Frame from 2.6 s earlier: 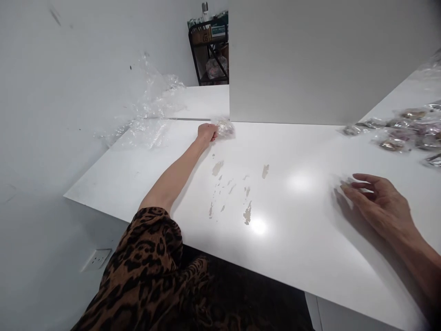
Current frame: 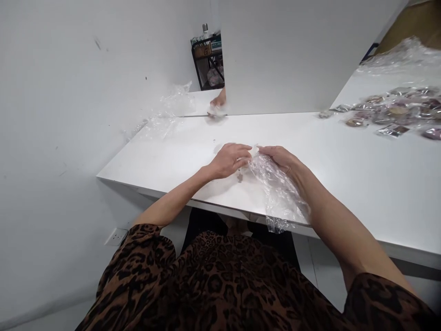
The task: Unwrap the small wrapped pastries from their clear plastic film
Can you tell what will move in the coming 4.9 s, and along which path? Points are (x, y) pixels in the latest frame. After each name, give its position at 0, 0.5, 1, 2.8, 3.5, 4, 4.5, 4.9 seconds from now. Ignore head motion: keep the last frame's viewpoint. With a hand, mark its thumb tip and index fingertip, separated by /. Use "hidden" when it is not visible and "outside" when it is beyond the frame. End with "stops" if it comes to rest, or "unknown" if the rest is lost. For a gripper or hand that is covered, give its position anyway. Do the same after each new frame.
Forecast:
clear plastic film: (276, 184) (230, 162) (233, 130) (196, 93) (172, 123) (195, 150) (161, 105) (165, 114)
pink wrapped pastry: hidden (233, 156) (241, 151) (251, 170) (251, 170) (251, 170) (261, 163) hidden
yellow wrapped pastry: hidden (235, 169) (240, 165) (276, 152) hidden hidden hidden hidden
left hand: (254, 158)/(249, 157) (220, 107)/(218, 117) (209, 72)/(230, 80) (110, 27)/outside (135, 75)/(162, 65) (205, 160)/(197, 156) (180, 113)/(171, 108) (214, 140)/(211, 125)
right hand: (255, 145)/(261, 151) (300, 119)/(298, 123) (258, 146)/(260, 150) (273, 152)/(277, 150) (203, 142)/(217, 111) (193, 124)/(196, 126) (248, 179)/(248, 169) (320, 142)/(314, 139)

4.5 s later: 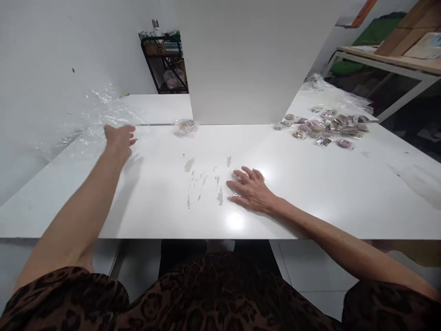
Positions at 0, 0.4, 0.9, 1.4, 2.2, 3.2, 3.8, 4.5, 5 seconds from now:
clear plastic film: (107, 115) (115, 127) hidden hidden hidden hidden hidden hidden hidden
clear plastic film: (185, 127) (185, 127) (190, 127) (211, 140) (225, 195) (245, 184) (258, 195) (229, 171) (224, 161)
dark wrapped pastry: hidden hidden hidden hidden hidden hidden (246, 169) (215, 167) (206, 162)
tan wrapped pastry: hidden hidden hidden hidden hidden hidden (253, 200) (218, 205) (213, 197)
left hand: (137, 124)/(122, 118) (185, 156)/(179, 139) (197, 135)/(177, 122) (203, 143)/(205, 149) (192, 141)/(193, 155) (235, 191)/(229, 181) (234, 220)/(229, 222) (217, 174)/(210, 168) (219, 163)/(220, 166)
right hand: (230, 200)/(227, 186) (281, 153)/(276, 150) (278, 168)/(270, 160) (254, 162)/(253, 151) (240, 188)/(237, 175) (251, 170)/(250, 174) (260, 145)/(262, 159) (225, 168)/(237, 169) (220, 148)/(228, 154)

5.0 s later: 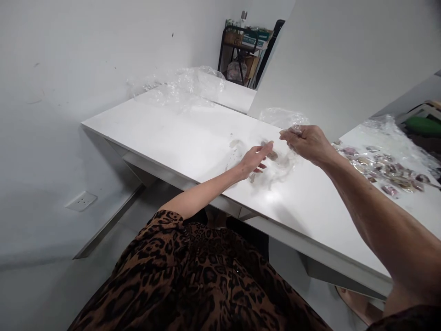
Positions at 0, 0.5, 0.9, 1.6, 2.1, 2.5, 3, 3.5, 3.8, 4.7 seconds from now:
clear plastic film: (279, 143) (295, 112) (276, 128) (308, 119) (324, 103) (329, 103) (235, 79) (176, 68) (176, 68) hidden
dark wrapped pastry: (255, 142) (250, 136) (250, 136) (255, 141) (235, 147) (235, 147) (235, 147) (236, 146) (260, 156) hidden
tan wrapped pastry: (272, 155) (264, 148) (264, 148) (263, 147) (245, 152) (248, 153) (252, 154) hidden hidden hidden
clear plastic film: hidden hidden hidden (236, 112) (236, 112) (236, 112) (236, 112) (236, 112) (236, 112) (249, 128)
left hand: (271, 144)/(265, 150) (254, 149)/(256, 147) (264, 145)/(262, 152) (257, 150)/(258, 145) (252, 162)/(255, 154) unknown
right hand: (278, 132)/(283, 139) (309, 109)/(313, 118) (287, 114)/(289, 129) (350, 114)/(337, 123) (392, 61)/(372, 76) (381, 55)/(364, 81) (279, 127)/(278, 132) (232, 150)/(230, 147) (261, 156)/(258, 158) (307, 164)/(308, 159)

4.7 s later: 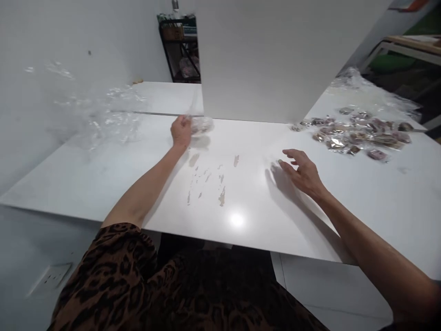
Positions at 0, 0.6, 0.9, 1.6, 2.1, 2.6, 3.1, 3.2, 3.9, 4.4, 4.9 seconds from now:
clear plastic film: (201, 141) (215, 166) (198, 174) (235, 175) (239, 213) (227, 204) (225, 180) (220, 176) (154, 173) (143, 191) (148, 192)
pink wrapped pastry: hidden hidden hidden hidden hidden (241, 173) (228, 175) (231, 175) (241, 178) hidden hidden
yellow wrapped pastry: hidden hidden hidden hidden hidden (233, 179) (220, 184) (228, 189) (237, 197) (237, 200) (262, 204)
right hand: (279, 162)/(279, 154) (221, 161)/(232, 148) (217, 183)/(222, 174) (278, 133)/(265, 134) (282, 134)/(272, 138) (278, 131)/(266, 139) (263, 144)/(264, 146) (269, 143)/(271, 144) (236, 203)/(242, 171) (236, 212)/(233, 202) (270, 216)/(257, 209)

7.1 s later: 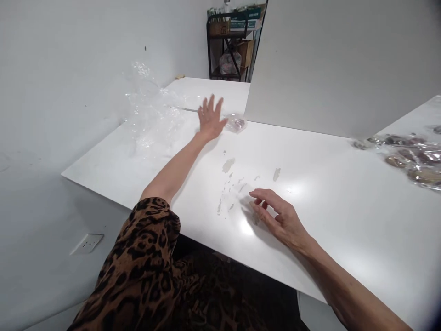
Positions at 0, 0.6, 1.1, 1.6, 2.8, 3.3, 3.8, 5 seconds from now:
clear plastic film: (236, 122) (257, 159) (272, 205) (267, 185) hidden (250, 187) (272, 210) (256, 234)
pink wrapped pastry: hidden hidden hidden hidden hidden (244, 167) hidden (249, 188)
left hand: (234, 115)/(222, 98) (255, 151)/(248, 152) (259, 210)/(264, 188) (251, 167)/(252, 174) unknown
right hand: (255, 207)/(248, 197) (278, 177)/(281, 165) (277, 185)/(281, 190) (318, 164)/(293, 175) (289, 225)/(280, 217) (256, 208)/(257, 191) (277, 201)/(277, 200) (237, 254)/(226, 240)

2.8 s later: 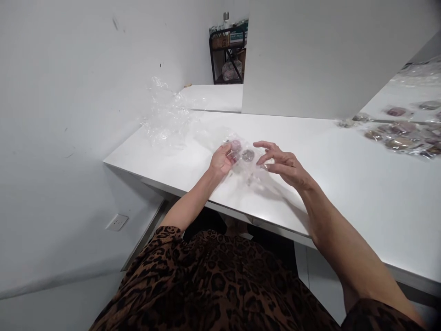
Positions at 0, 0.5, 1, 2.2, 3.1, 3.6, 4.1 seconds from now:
clear plastic film: hidden (241, 153) (257, 168) (243, 179) (259, 102) (206, 143) (180, 183)
pink wrapped pastry: hidden (242, 148) hidden (245, 162) (262, 151) (262, 151) (251, 151)
dark wrapped pastry: hidden (250, 165) hidden hidden (265, 170) hidden hidden
right hand: (263, 167)/(260, 167) (244, 166)/(248, 159) (256, 155)/(262, 161) (229, 189)/(222, 185) (286, 185)/(284, 180) (272, 167)/(265, 164) (247, 157)/(251, 149)

